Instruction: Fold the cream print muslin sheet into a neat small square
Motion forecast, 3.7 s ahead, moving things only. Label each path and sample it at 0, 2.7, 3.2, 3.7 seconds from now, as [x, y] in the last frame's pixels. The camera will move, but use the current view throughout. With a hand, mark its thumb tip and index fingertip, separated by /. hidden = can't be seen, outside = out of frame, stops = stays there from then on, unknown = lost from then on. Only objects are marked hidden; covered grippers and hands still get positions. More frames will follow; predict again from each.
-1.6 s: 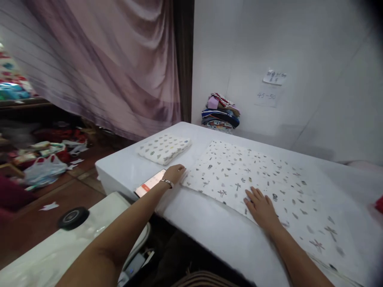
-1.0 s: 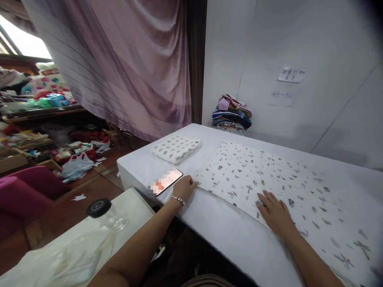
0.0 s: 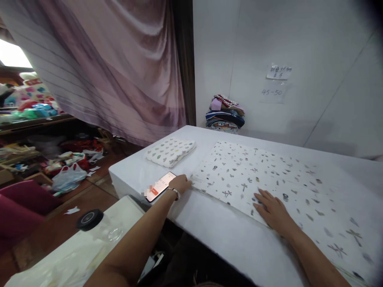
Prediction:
cream print muslin sheet: [265, 180] [250, 183] [251, 181] [264, 186]
left hand: [190, 182]/[187, 184] [184, 179]/[182, 176] [187, 176]/[185, 174] [192, 168]/[189, 165]
right hand: [256, 204]/[254, 195] outside [322, 242]/[311, 230] [227, 191]/[223, 188]

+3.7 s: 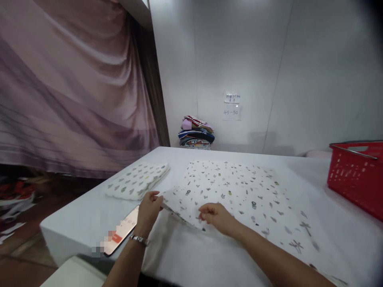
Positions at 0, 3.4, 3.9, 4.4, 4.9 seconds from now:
cream print muslin sheet: [235, 199] [265, 210] [264, 206] [264, 197] [265, 196]
left hand: [164, 197]/[161, 194] [271, 166]/[270, 167] [279, 170]/[275, 171] [247, 171]/[248, 170] [242, 211]/[242, 201]

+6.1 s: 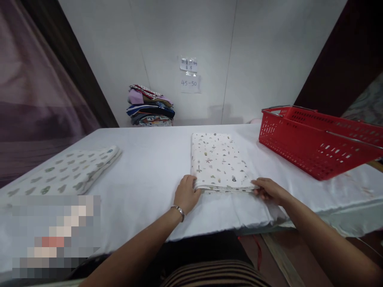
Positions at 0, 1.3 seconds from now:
left hand: [197, 189]/[197, 181] [188, 189]/[192, 185]

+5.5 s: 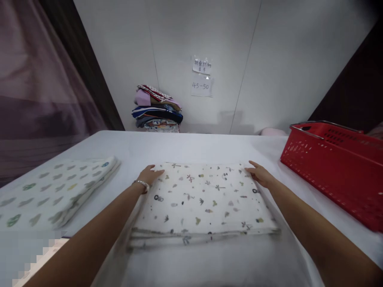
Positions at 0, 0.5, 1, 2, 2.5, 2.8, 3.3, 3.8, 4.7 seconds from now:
cream print muslin sheet: [203, 197] [206, 199] [208, 201] [209, 198] [203, 197] [204, 173] [206, 176] stops
right hand: [246, 169]/[248, 161] [261, 198]/[261, 183] [263, 204]/[264, 189] [249, 181]/[255, 171] [241, 168]/[247, 161] [241, 154]/[248, 149] [254, 178]/[257, 171] [263, 192]/[261, 182] [264, 199]/[259, 181]

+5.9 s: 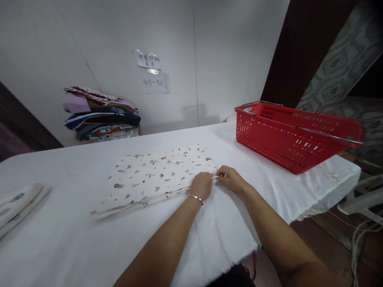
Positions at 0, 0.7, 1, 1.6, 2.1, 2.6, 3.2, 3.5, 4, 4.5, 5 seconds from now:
left hand: [211, 180]/[214, 179] [190, 187]/[194, 185] [190, 188]/[195, 187] [190, 189]/[191, 189] [163, 199]/[164, 199] [164, 197]/[165, 197] [167, 196]/[170, 197] [168, 195]/[170, 196] [168, 195]/[169, 197] [165, 198]/[168, 197] [164, 197]/[166, 198]
right hand: [220, 179]/[216, 178] [215, 180]/[209, 180] [216, 181]/[210, 183] [210, 185]/[206, 182] [204, 185]/[202, 185] [180, 190]/[179, 192] [182, 188]/[181, 191] [182, 188]/[180, 191] [182, 191]/[176, 191] [181, 195]/[177, 194] [182, 190]/[178, 190]

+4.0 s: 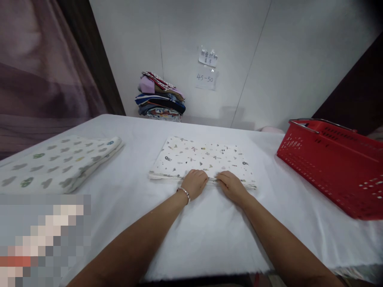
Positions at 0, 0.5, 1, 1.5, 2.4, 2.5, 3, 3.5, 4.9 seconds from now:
left hand: [207, 179]/[206, 181] [203, 181]/[205, 181] [203, 180]/[203, 182] [203, 182]/[205, 182] [198, 180]/[204, 179] [197, 180]/[203, 179] [196, 180]/[202, 179] [196, 177]/[201, 178] [205, 182]/[206, 182]

